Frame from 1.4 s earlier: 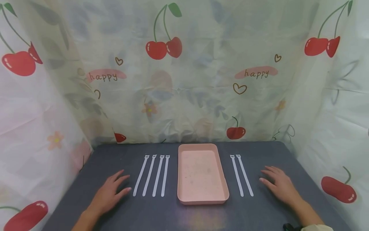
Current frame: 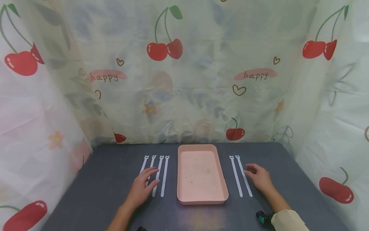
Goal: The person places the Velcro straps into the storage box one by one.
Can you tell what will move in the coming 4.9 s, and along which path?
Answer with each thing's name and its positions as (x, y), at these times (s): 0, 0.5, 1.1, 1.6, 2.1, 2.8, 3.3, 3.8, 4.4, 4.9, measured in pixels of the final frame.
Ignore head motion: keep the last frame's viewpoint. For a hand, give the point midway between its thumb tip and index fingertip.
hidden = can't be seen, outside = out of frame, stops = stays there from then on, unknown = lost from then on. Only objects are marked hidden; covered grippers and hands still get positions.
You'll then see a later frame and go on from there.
white Velcro strap: (244, 176) (244, 176) (244, 176) (244, 176) (245, 177) (246, 178) (248, 179) (248, 175) (237, 163) (224, 158)
left hand: (160, 173) (167, 170) (175, 170) (180, 176) stops
right hand: (244, 167) (242, 166) (243, 167) (243, 167) (240, 168) (241, 171) (243, 170) (243, 161) (233, 148) (221, 144)

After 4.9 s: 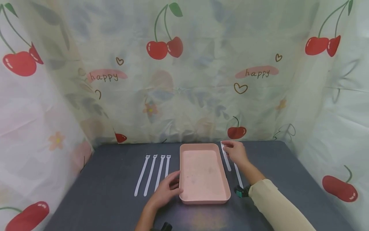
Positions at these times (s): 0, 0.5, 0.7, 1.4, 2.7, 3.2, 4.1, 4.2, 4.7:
white Velcro strap: (226, 157) (212, 158) (207, 160) (203, 167) (203, 170) (203, 171) (198, 172) (196, 173) (192, 173)
right hand: (222, 143) (210, 145) (206, 147) (203, 156) (203, 161) (203, 162) (198, 165) (196, 165) (191, 166)

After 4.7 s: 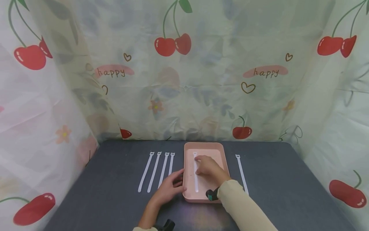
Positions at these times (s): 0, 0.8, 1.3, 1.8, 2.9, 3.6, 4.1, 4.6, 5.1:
white Velcro strap: (196, 172) (190, 172) stops
right hand: (195, 164) (190, 164) (188, 163) (191, 158) (212, 151) (227, 158) (236, 164) stops

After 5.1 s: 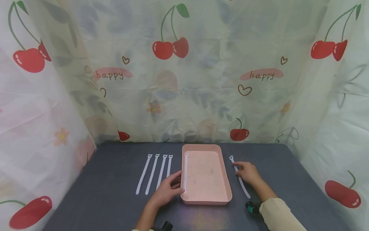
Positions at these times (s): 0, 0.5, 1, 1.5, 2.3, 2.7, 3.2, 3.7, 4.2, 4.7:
white Velcro strap: (240, 178) (238, 179) (237, 175) (231, 168) (216, 165) (211, 168) (206, 170) (204, 171) (202, 174) (202, 175)
right hand: (233, 166) (232, 166) (231, 158) (226, 151) (212, 149) (207, 153) (204, 154) (202, 158) (199, 162) (200, 165)

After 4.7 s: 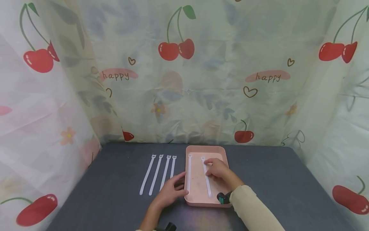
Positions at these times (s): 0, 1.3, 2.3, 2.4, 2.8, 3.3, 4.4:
white Velcro strap: (206, 176) (196, 174) stops
right hand: (204, 167) (195, 165) (198, 161) (199, 160) (207, 156) (216, 157) (226, 165)

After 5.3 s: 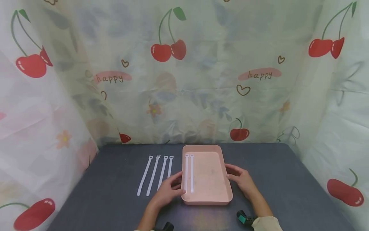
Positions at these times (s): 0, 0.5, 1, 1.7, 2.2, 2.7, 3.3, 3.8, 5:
white Velcro strap: (144, 176) (144, 176) (144, 176) (144, 176) (144, 176) (144, 176) (143, 175) (144, 177) (154, 172)
left hand: (184, 178) (184, 178) (184, 177) (180, 172) (163, 165) (151, 166) (149, 168) (146, 169) (155, 160)

